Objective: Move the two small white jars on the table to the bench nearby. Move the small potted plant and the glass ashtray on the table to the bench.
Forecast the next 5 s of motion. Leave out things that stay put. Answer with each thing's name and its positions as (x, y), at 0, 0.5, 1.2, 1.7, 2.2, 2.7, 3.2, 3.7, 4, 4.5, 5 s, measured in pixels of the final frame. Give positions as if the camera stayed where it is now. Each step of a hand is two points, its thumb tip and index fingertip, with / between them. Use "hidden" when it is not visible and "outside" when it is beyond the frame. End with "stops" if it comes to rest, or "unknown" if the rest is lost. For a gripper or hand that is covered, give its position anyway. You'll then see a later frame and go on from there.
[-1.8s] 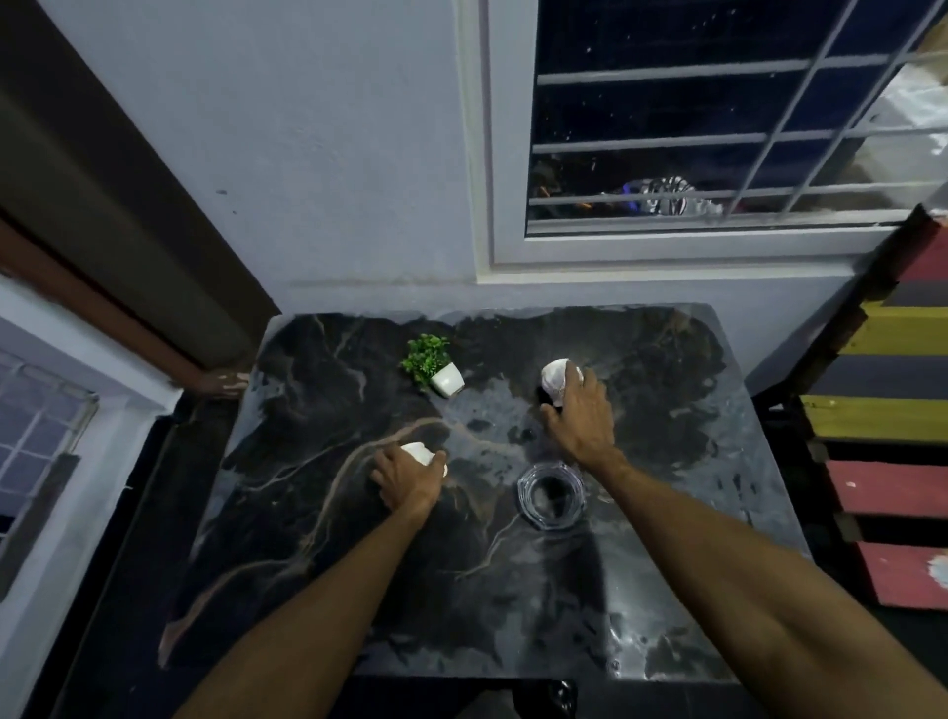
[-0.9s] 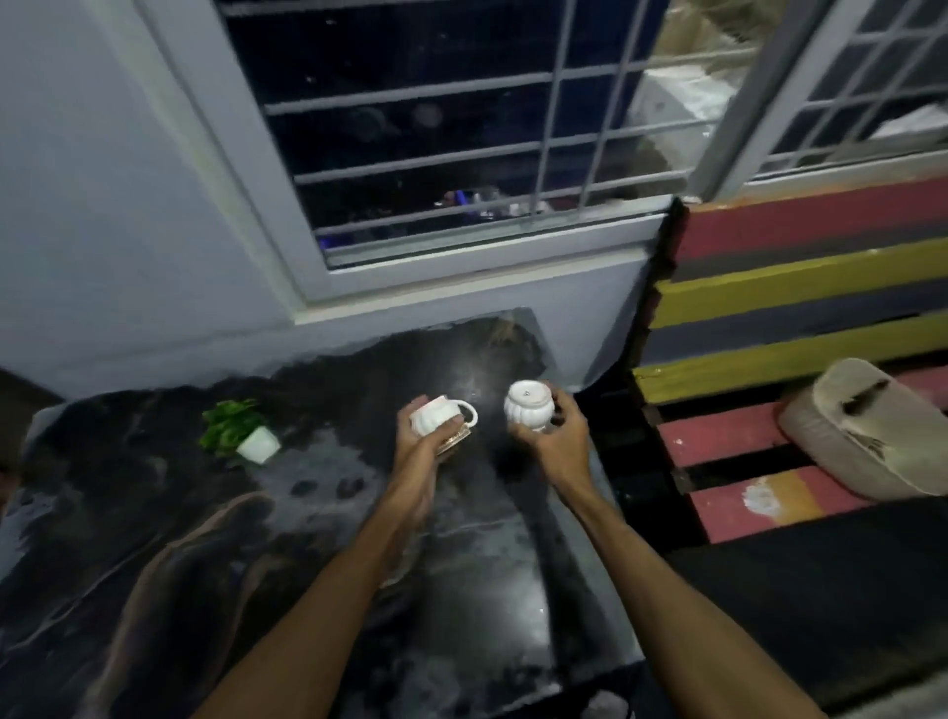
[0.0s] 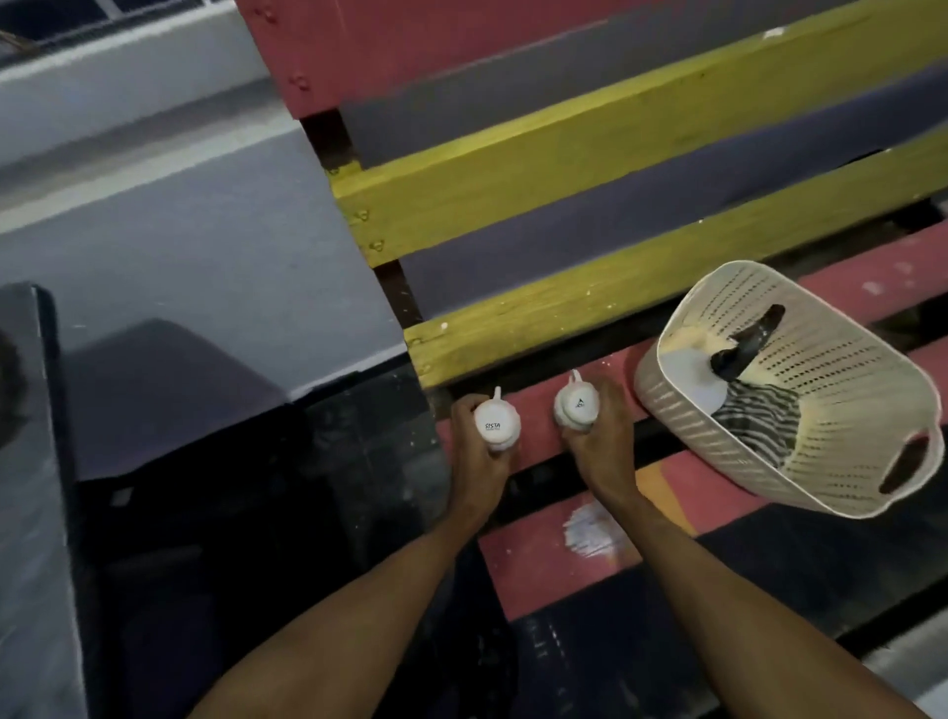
small green plant in white pot: outside outside outside outside outside outside (397, 592) (544, 560) (545, 560) (556, 561) (556, 561)
clear glass ashtray: outside outside outside outside outside outside (564, 589) (633, 518) stops
left hand: (515, 440)/(489, 401) (528, 458)/(478, 396) outside outside outside outside (432, 651)/(397, 604) (559, 588)/(551, 554) (564, 594)/(546, 552) (614, 562)/(563, 458) (755, 403)/(712, 312)
right hand: (558, 420)/(578, 394) (556, 439)/(588, 380) outside outside outside outside (624, 608)/(623, 582) (672, 523)/(669, 516) (657, 521)/(667, 517) (784, 523)/(793, 503) (763, 427)/(795, 392)

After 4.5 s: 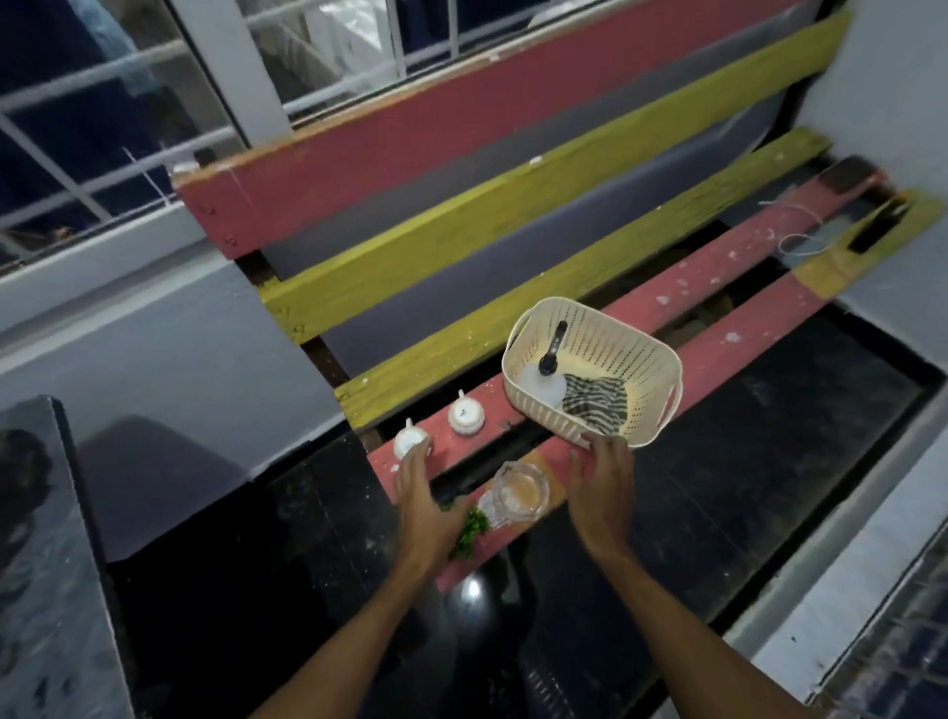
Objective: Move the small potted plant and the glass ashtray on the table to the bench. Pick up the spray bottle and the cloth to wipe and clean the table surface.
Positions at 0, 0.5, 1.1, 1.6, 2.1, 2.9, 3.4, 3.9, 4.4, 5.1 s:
white spray bottle with black nozzle: (544, 377) (544, 377) (546, 363) (288, 570) outside outside outside outside outside outside
black and white striped cloth: (595, 402) (589, 395) (583, 377) (395, 398) outside outside outside outside outside outside
left hand: (470, 494)/(433, 438) (570, 385)/(534, 332) (553, 354)/(544, 343) (271, 462)/(244, 438) outside outside outside outside outside outside
right hand: (573, 449)/(581, 437) (590, 403)/(610, 376) (602, 382)/(594, 374) (423, 423)/(414, 372) outside outside outside outside outside outside

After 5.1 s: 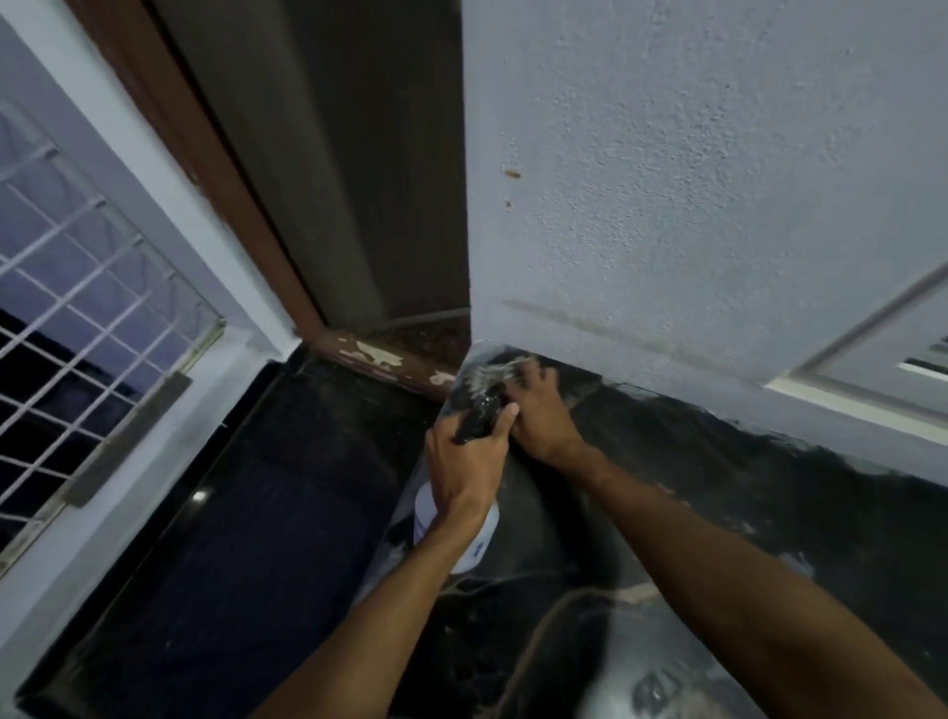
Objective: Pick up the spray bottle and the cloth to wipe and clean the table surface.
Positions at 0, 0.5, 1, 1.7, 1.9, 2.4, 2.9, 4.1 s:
white spray bottle with black nozzle: (459, 511) (434, 503) (540, 570) (612, 505) (632, 503) (792, 604) outside outside
black and white striped cloth: (492, 379) (484, 361) (653, 452) (669, 395) (650, 399) (929, 507) outside outside
left hand: (514, 403)/(498, 421) (484, 397)/(474, 421) (616, 460)/(598, 488) (660, 406)/(646, 436) (690, 410)/(677, 425) (865, 510)/(846, 547) outside outside
right hand: (509, 403)/(498, 378) (494, 381)/(487, 356) (675, 492)/(661, 452) (686, 424)/(679, 392) (667, 437)/(651, 406) (941, 560)/(929, 514) outside outside

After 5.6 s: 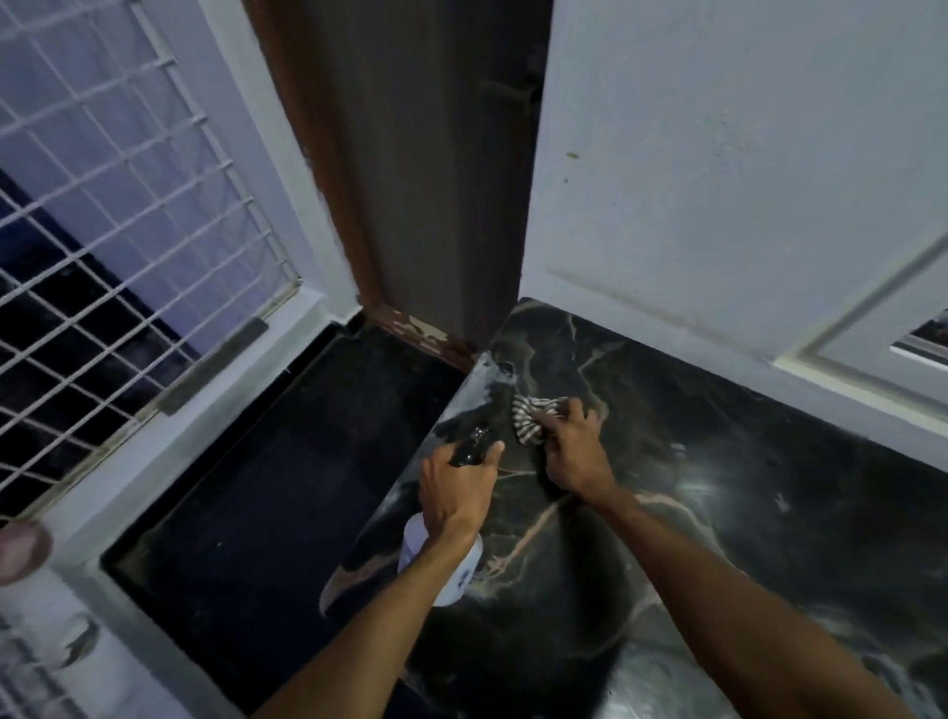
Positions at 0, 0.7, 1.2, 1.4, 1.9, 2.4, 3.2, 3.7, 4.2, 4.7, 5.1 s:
white spray bottle with black nozzle: (443, 541) (408, 535) (364, 651) (329, 711) outside outside outside outside (429, 692) outside outside
black and white striped cloth: (535, 417) (475, 363) (441, 464) (458, 443) (357, 564) (468, 681) outside (708, 601) (506, 531) (440, 638) outside
left hand: (500, 435)/(483, 451) (447, 429)/(441, 461) (412, 518)/(402, 545) (380, 560)/(375, 591) (330, 638)/(318, 696) (436, 698)/outside outside (658, 669)/outside (489, 564)/(487, 600) (415, 655)/(422, 689) outside
right hand: (556, 442)/(536, 411) (496, 381)/(475, 361) (471, 482)/(443, 461) (476, 468)/(458, 443) (394, 576)/(359, 552) (504, 708)/(458, 671) outside (736, 648)/(708, 594) (534, 560)/(513, 519) (451, 688)/(420, 638) outside

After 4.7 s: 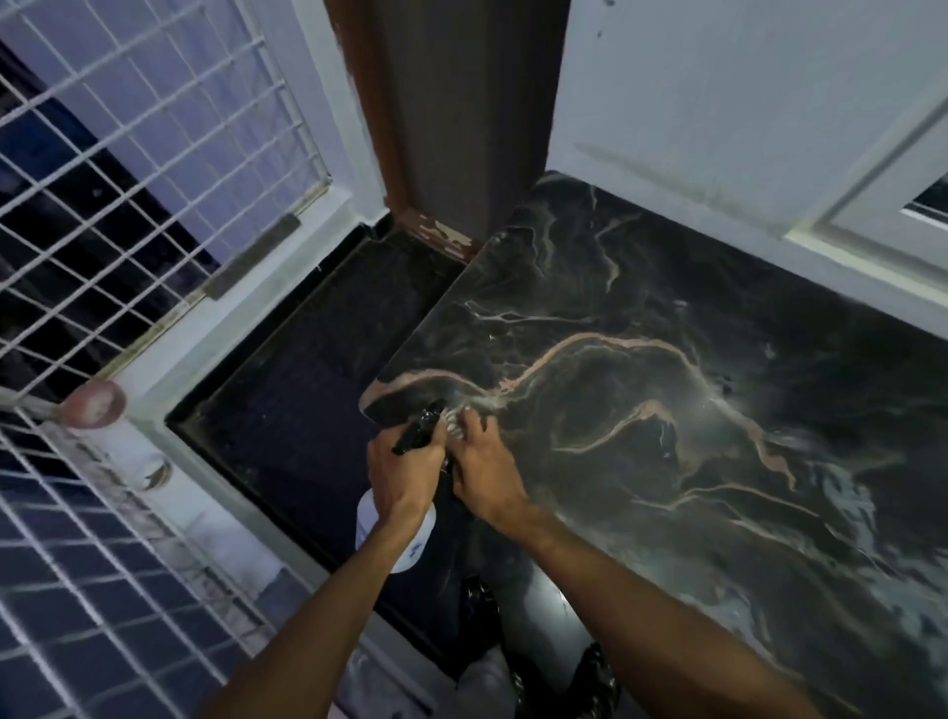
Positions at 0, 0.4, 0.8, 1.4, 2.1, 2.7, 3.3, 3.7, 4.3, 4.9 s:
white spray bottle with black nozzle: (397, 513) (503, 621) outside (629, 715) (442, 626) (491, 613) outside outside outside (731, 530)
black and white striped cloth: (458, 426) (629, 528) (816, 635) (810, 627) (511, 499) (604, 524) outside outside outside (891, 479)
left hand: (438, 420)/(443, 438) (572, 530)/(560, 570) (713, 650)/(689, 683) (696, 636)/(686, 673) (487, 544)/(485, 567) (548, 541)/(543, 568) outside outside (920, 646)/(903, 685) (820, 487)/(800, 502)
right hand: (465, 460)/(441, 425) (647, 573)/(630, 523) (830, 691)/(820, 636) (801, 676)/(803, 622) (520, 539)/(512, 495) (610, 578)/(604, 516) outside outside outside (890, 513)/(881, 470)

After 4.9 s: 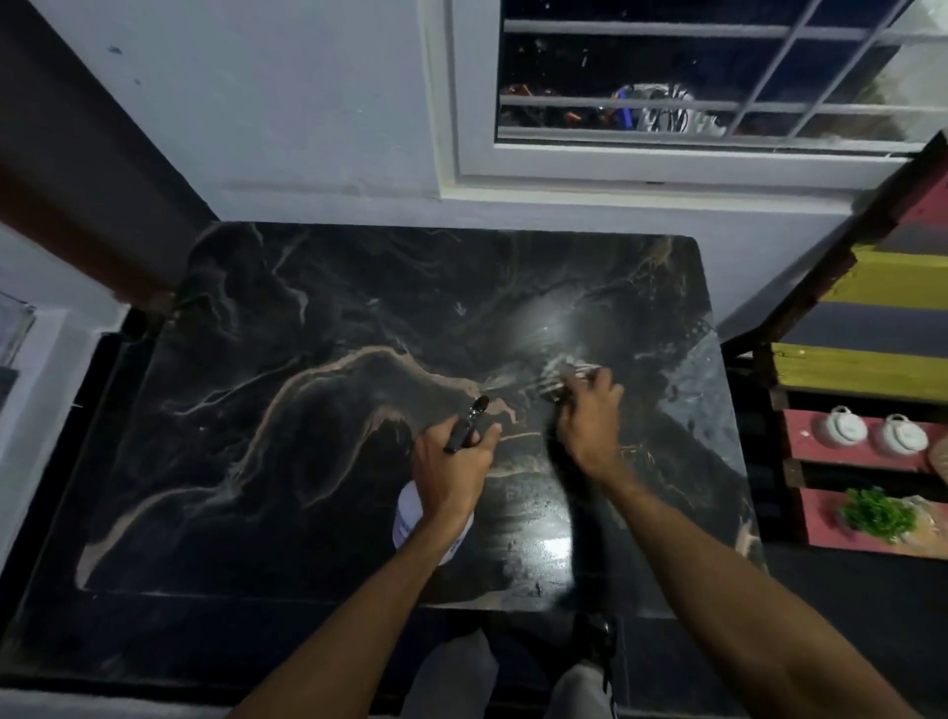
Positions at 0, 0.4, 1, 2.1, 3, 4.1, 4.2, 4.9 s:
white spray bottle with black nozzle: (436, 507) (457, 504) (630, 489) (509, 416) (241, 369) (240, 309) (262, 308) (473, 303)
black and white striped cloth: (566, 377) (545, 441) (709, 370) (593, 301) (377, 266) (422, 232) (391, 250) (574, 235)
left hand: (497, 424)/(476, 452) (521, 429)/(502, 455) (679, 414)/(669, 444) (520, 329)/(524, 355) (275, 290)/(263, 315) (276, 241)/(269, 258) (301, 240)/(290, 261) (514, 237)/(509, 253)
right hand: (574, 404)/(560, 371) (561, 468)/(538, 438) (734, 403)/(711, 367) (607, 334)/(592, 306) (387, 292)/(379, 268) (428, 262)/(432, 233) (408, 276)/(397, 248) (584, 260)/(575, 231)

